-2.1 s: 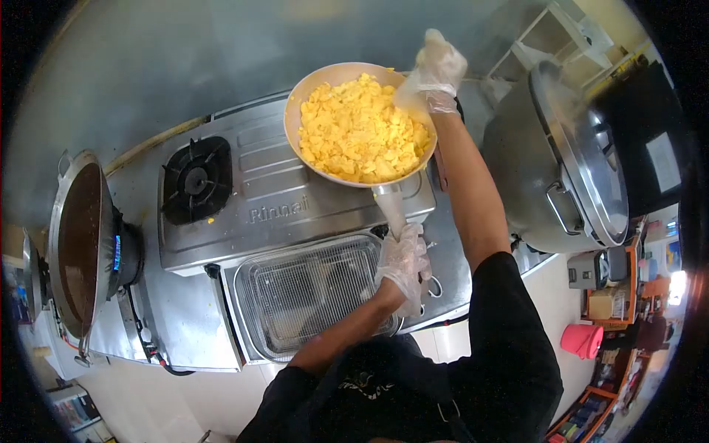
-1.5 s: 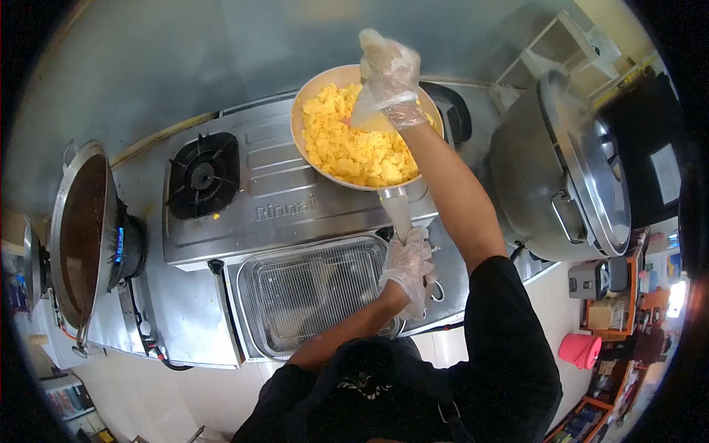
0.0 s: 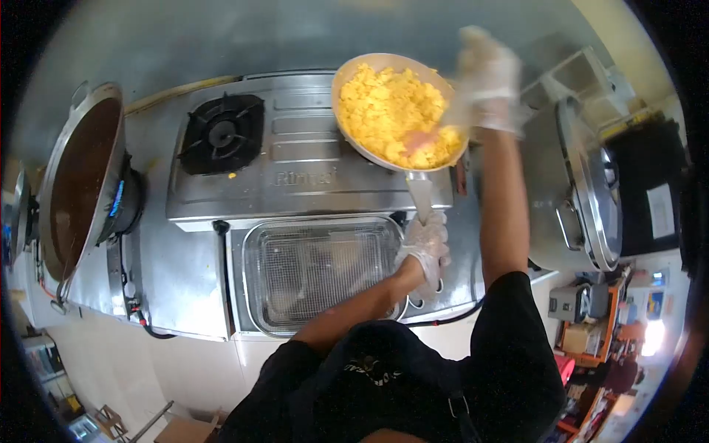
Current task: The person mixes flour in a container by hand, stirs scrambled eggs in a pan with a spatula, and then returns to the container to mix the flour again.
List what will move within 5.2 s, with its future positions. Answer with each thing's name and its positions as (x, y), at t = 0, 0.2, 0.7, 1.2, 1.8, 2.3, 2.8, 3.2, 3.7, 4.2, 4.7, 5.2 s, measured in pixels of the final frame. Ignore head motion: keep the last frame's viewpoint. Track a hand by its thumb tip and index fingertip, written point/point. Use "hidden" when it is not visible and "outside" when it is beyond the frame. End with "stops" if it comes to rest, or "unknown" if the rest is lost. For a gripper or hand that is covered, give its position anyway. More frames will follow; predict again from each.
pink spatula with wooden handle: (436, 130) (461, 125) (455, 145) (457, 132) (460, 115) (433, 95) (409, 78) (366, 108) (409, 118) (427, 134) (456, 81) (422, 138)
left hand: (439, 219)/(440, 221) (442, 213)/(444, 219) (442, 213)/(444, 222) (443, 213)/(443, 219) (444, 212)/(445, 219) (445, 213)/(444, 218) (441, 214)/(442, 221) (440, 213)/(441, 219) (440, 216)/(440, 222) (443, 215)/(442, 218) (433, 218)/(430, 222) (423, 246)/(422, 242)
right hand: (457, 39)/(459, 40) (468, 20)/(477, 38) (469, 60)/(473, 52) (487, 70)/(489, 73) (480, 62)/(490, 53) (437, 49)/(443, 33) (415, 43)/(413, 31) (350, 68)/(357, 27) (410, 70)/(406, 55) (475, 55)/(474, 67) (498, 61)/(499, 74) (431, 172)/(429, 153)

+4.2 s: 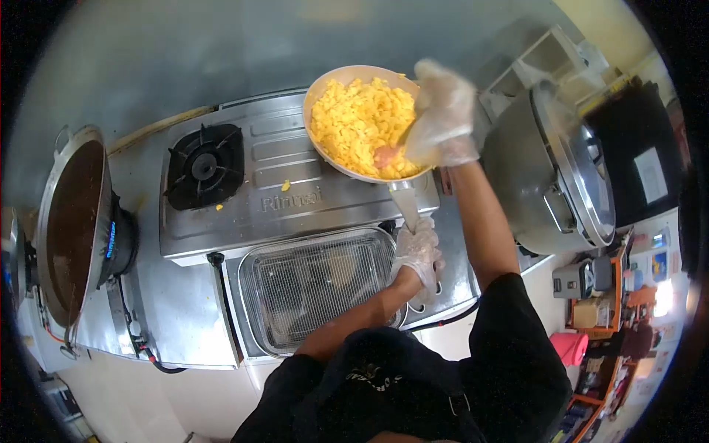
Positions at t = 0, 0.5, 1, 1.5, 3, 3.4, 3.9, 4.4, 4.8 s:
beige frying pan with scrambled eggs: (370, 126) (373, 122) (370, 124) (370, 123) (364, 123) (365, 124) (360, 122) (361, 115) (357, 124)
pink spatula with wooden handle: (401, 144) (426, 85) (398, 148) (394, 94) (384, 152) (364, 184) (358, 133) (343, 162) (343, 150)
left hand: (429, 220)/(429, 223) (420, 225)/(417, 229) (415, 253)/(413, 248) (413, 217)/(415, 223) (389, 229)/(387, 237) (408, 251)/(412, 246) (412, 224)/(412, 228) (410, 249)/(424, 244) (407, 238)/(409, 240)
right hand: (438, 58)/(439, 69) (465, 58)/(467, 71) (411, 180)/(407, 161) (390, 80)/(401, 51) (407, 164)/(411, 162) (372, 216)/(368, 207) (342, 183)/(330, 175) (356, 200)/(350, 191) (356, 190)/(352, 182)

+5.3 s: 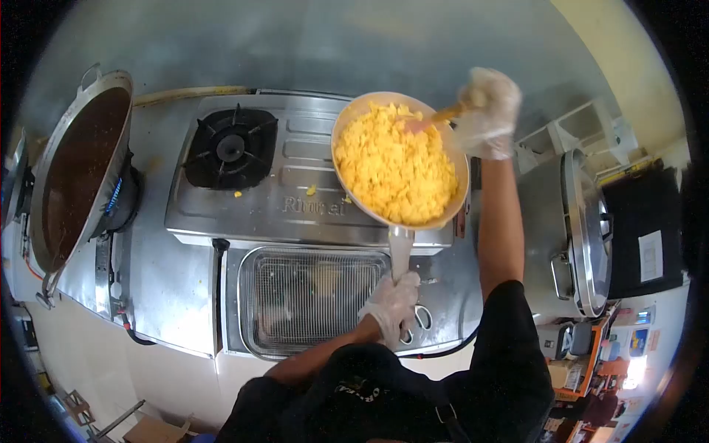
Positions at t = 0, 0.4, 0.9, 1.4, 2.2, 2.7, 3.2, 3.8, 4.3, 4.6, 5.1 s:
beige frying pan with scrambled eggs: (400, 163) (404, 173) (405, 174) (407, 167) (404, 160) (403, 160) (406, 164) (410, 164) (408, 169) (411, 172) (412, 175)
pink spatula with wooden handle: (441, 115) (445, 114) (447, 134) (483, 144) (461, 224) (459, 214) (434, 201) (491, 205) (455, 197) (470, 195) (461, 232)
left hand: (414, 274)/(414, 285) (412, 283)/(414, 292) (409, 284)/(410, 292) (413, 280)/(412, 289) (440, 260)/(438, 265) (429, 264)/(428, 276) (429, 266)/(430, 279) (426, 269)/(423, 276) (431, 278)/(429, 292) (434, 277)/(431, 284) (436, 280)/(433, 286)
right hand: (479, 84)/(473, 82) (485, 60)/(478, 60) (479, 62)/(471, 61) (518, 114)/(522, 105) (498, 253)/(496, 232) (491, 249)/(485, 222) (463, 239)/(456, 213) (538, 224)/(529, 201) (475, 234)/(470, 213) (509, 243)/(503, 223) (495, 260)/(487, 237)

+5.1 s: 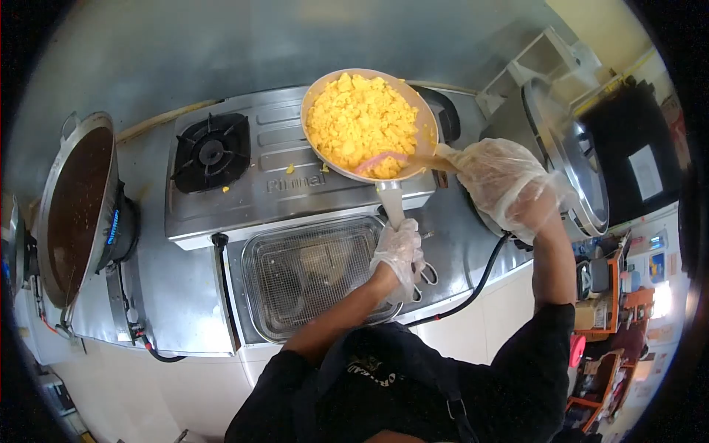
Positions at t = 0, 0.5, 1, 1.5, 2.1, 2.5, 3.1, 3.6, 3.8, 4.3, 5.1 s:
pink spatula with wooden handle: (421, 161) (440, 107) (414, 130) (411, 122) (420, 138) (406, 145) (404, 143) (403, 123) (405, 118) (453, 106) (421, 94)
left hand: (419, 220)/(417, 227) (411, 223)/(411, 229) (409, 224)/(407, 230) (408, 220)/(406, 226) (410, 220)/(408, 228) (414, 224)/(413, 229) (413, 223)/(412, 229) (414, 223)/(413, 229) (416, 225)/(415, 233) (413, 229)/(410, 235) (392, 225)/(388, 230)
right hand: (462, 179)/(448, 159) (463, 112)/(462, 113) (457, 146)/(446, 125) (478, 144)/(466, 126) (468, 160)/(464, 145) (446, 168)/(441, 154) (450, 152)/(438, 132) (444, 143)/(431, 130) (438, 137)/(433, 128) (473, 119)/(470, 115) (466, 102)/(468, 90)

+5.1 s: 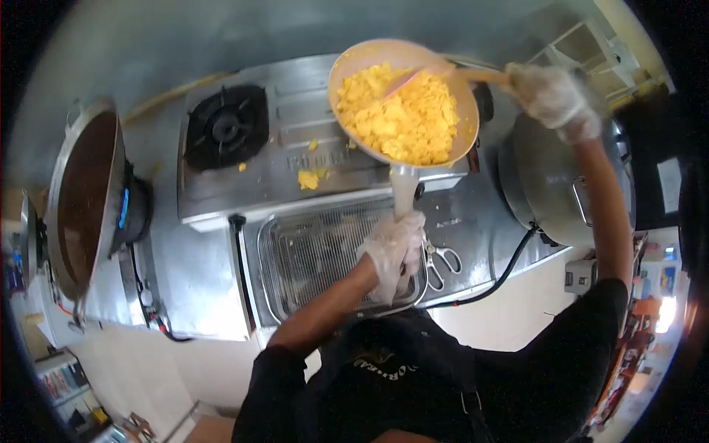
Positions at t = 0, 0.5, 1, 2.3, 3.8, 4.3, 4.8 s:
beige frying pan with scrambled eggs: (403, 107) (400, 110) (400, 110) (390, 116) (394, 107) (402, 104) (401, 105)
pink spatula with wooden handle: (463, 73) (459, 116) (477, 113) (462, 87) (482, 78) (493, 94) (410, 147)
left hand: (424, 218)/(420, 223) (405, 228)/(403, 225) (311, 239)/(312, 237) (431, 260)/(430, 260) (423, 235)/(437, 233) (433, 224)/(441, 231) (429, 228)/(431, 237)
right hand: (512, 88)/(516, 75) (534, 141)/(522, 119) (516, 145)/(513, 124) (548, 125)/(552, 109) (517, 109)/(523, 104) (542, 95)/(542, 87) (442, 157)/(447, 154)

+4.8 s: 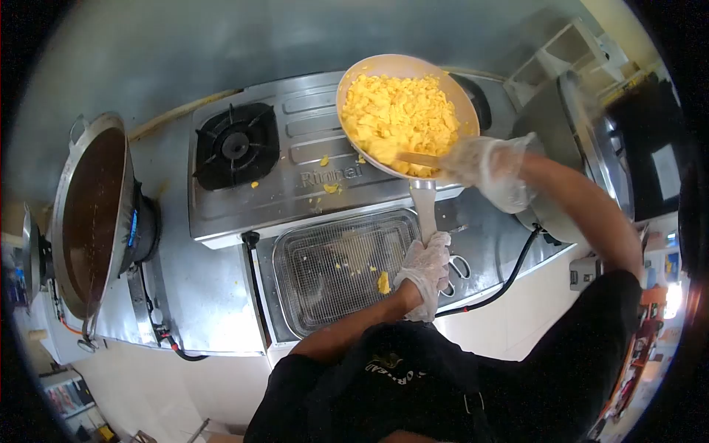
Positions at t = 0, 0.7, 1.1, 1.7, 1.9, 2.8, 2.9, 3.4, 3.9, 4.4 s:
pink spatula with wooden handle: (419, 159) (465, 132) (477, 130) (462, 100) (470, 98) (437, 104) (431, 90) (456, 96) (467, 117) (483, 94)
right hand: (449, 168)/(453, 164) (526, 141)/(520, 138) (511, 138)/(505, 126) (483, 86)/(488, 82) (502, 85)/(498, 78) (451, 103)/(472, 73) (454, 97)/(468, 66) (487, 60)/(484, 57) (499, 131)/(499, 129) (533, 105)/(534, 102)

